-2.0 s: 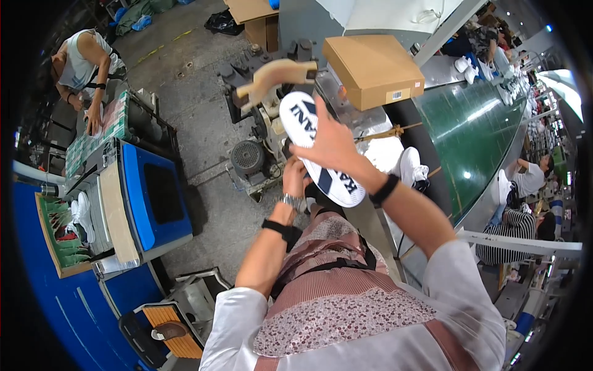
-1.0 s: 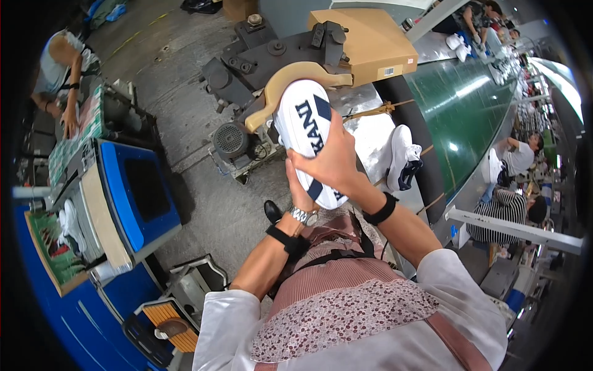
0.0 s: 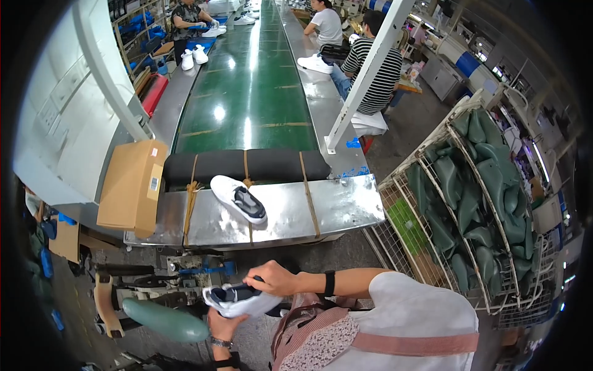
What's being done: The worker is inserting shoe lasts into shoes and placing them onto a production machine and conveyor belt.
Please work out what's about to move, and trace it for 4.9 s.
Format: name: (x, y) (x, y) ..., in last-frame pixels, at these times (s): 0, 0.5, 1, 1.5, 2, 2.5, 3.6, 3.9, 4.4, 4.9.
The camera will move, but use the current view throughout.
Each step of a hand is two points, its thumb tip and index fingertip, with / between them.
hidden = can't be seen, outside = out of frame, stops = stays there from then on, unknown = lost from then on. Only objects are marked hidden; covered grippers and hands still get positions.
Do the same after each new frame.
white sneaker with navy heel: (243, 299) (203, 224) (202, 227) (228, 161) (247, 115) stops
white sneaker with navy heel: (238, 198) (238, 198) (238, 198) (256, 131) (268, 98) stops
green plastic shoe last: (165, 320) (165, 320) (165, 320) (165, 320) (165, 320) (165, 329) (425, 250) hidden hidden hidden
left hand: (246, 316)/(226, 296) (261, 321)/(248, 322) (266, 333)/(261, 336) (275, 335)/(272, 337) (282, 339)/(281, 343) outside (261, 349)/(257, 349) (280, 361)/(275, 361) outside unknown
right hand: (249, 281)/(249, 281) (237, 229)/(236, 222) (231, 231)/(228, 225) (258, 156)/(259, 148) (179, 240)/(182, 250) (176, 333)/(166, 320) (401, 251)/(407, 253) (328, 291)/(325, 286) (309, 292)/(309, 287) (322, 314)/(324, 305)

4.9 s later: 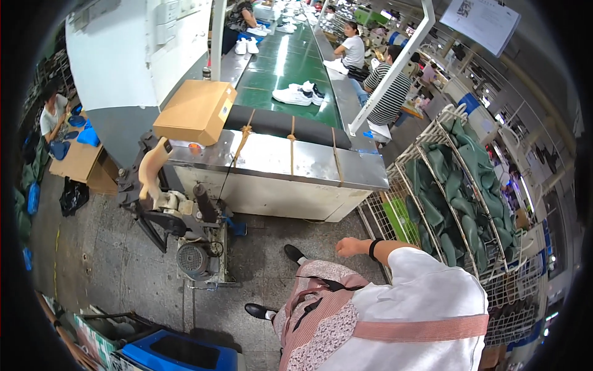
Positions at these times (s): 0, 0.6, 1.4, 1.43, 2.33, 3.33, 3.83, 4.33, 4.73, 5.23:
white sneaker with navy heel: (183, 362) (233, 289) (262, 190) (256, 189) (208, 200) (220, 198) (247, 208) (267, 235) (295, 145) (296, 147)
left hand: outside (216, 304)/(205, 309) (263, 214)/(254, 214) (256, 212)/(248, 212) (211, 216)/(207, 210) (241, 206)/(229, 204) (278, 233)/(249, 226) (274, 254)/(253, 247) (287, 227)/(263, 212) (281, 275)/(261, 281)
right hand: (338, 254)/(338, 249) (258, 227)/(253, 240) (250, 173)/(238, 167) (243, 173)/(232, 162) (192, 203)/(177, 167) (209, 197)/(209, 173) (262, 196)/(249, 176) (273, 206)/(268, 207) (310, 152)/(309, 141) (286, 154)/(280, 134)

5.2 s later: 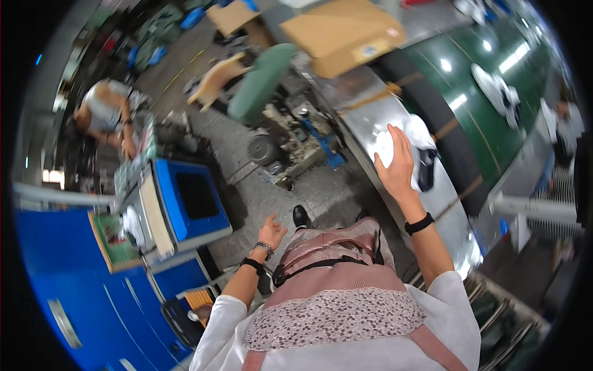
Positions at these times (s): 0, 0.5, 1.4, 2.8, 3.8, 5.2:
green plastic shoe last: (261, 83) (294, 81) (404, 258) hidden hidden hidden
white sneaker with navy heel: hidden (129, 163) hidden hidden (152, 185) (306, 140)
left hand: (284, 229)/(271, 215) (228, 237)/(224, 236) (260, 220)/(260, 216) (278, 260)/(274, 254) (140, 200)/(137, 202) (282, 156)/(277, 144)
right hand: (382, 154)/(393, 128) (275, 87)/(247, 81) (452, 278)/(425, 237) (356, 263)/(355, 262) (336, 268)/(341, 269) (293, 125)/(307, 93)

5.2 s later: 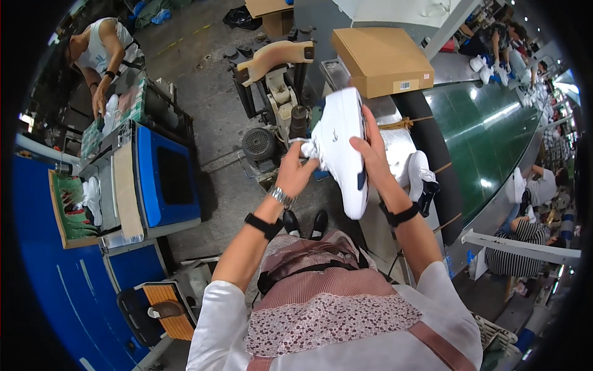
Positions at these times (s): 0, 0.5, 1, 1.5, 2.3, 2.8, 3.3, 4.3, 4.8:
white sneaker with navy heel: (341, 151) (322, 126) (328, 136) (327, 136) (280, 234) (309, 215) (367, 229) (392, 204) (393, 181)
green plastic shoe last: hidden hidden hidden hidden (282, 134) (407, 227) (382, 319) hidden hidden
left hand: (316, 160)/(309, 146) (309, 131)/(316, 129) (304, 143)/(320, 141) (300, 134)/(326, 124) (269, 245)/(262, 218) (314, 224)/(314, 202) (363, 235)/(374, 210) (385, 210)/(399, 186) (378, 197)/(396, 176)
right hand: (353, 136)/(361, 108) (293, 123)/(307, 75) (298, 122)/(329, 104) (304, 123)/(335, 104) (291, 132)/(287, 126) (400, 252)/(417, 214) (391, 322)/(383, 320) (416, 223)/(418, 222) (402, 202)/(408, 203)

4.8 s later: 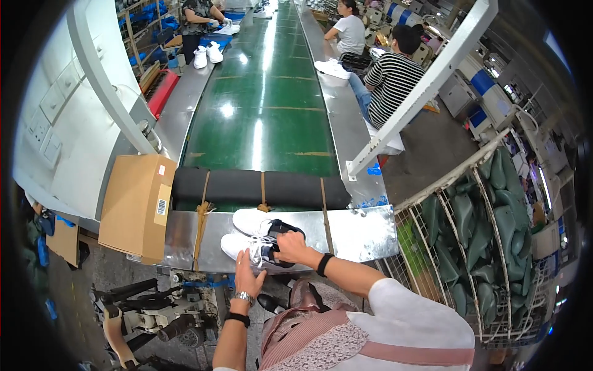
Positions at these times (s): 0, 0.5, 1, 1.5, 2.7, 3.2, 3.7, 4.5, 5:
white sneaker with navy heel: (264, 224) (254, 149) (254, 131) stops
white sneaker with navy heel: (255, 250) (255, 183) (261, 141) stops
white sneaker with navy heel: hidden hidden hidden hidden hidden hidden outside (236, 347) (186, 297)
left hand: (264, 276)/(249, 251) (284, 368)/(278, 368) (286, 357)/(285, 359) outside outside outside unknown
right hand: (279, 251)/(283, 242) (288, 164)/(291, 160) (240, 254)/(237, 253) (217, 368)/(212, 366) outside (235, 335)/(234, 332) (285, 330)/(285, 325) (211, 333)/(212, 352) (162, 335)/(144, 299)

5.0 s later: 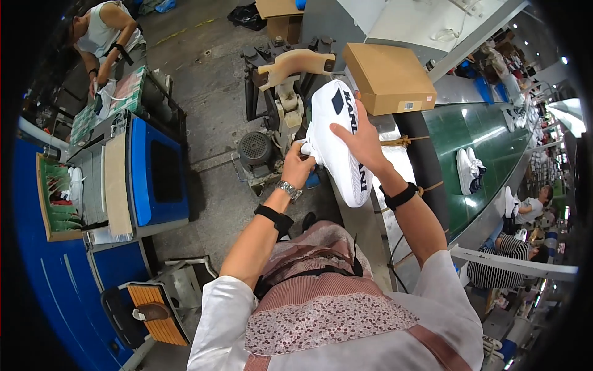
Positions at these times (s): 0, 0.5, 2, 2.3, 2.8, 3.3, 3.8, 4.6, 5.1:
white sneaker with navy heel: (341, 143) (342, 139) (338, 149) (340, 149) (331, 149) (348, 193) (378, 243) (409, 273) (419, 207)
left hand: (316, 156)/(312, 146) (322, 156)/(321, 151) (317, 148)/(339, 142) (318, 148)/(343, 144) (314, 148)/(338, 144) (341, 206)/(340, 192) (349, 245)/(353, 224) (433, 290)/(442, 266) (429, 239)/(443, 231)
right hand: (336, 125)/(357, 102) (321, 120)/(340, 89) (323, 142)/(352, 116) (317, 130)/(346, 105) (316, 130)/(344, 111) (350, 192)/(377, 168) (374, 264)/(398, 240) (406, 289)/(435, 266) (410, 240)/(432, 234)

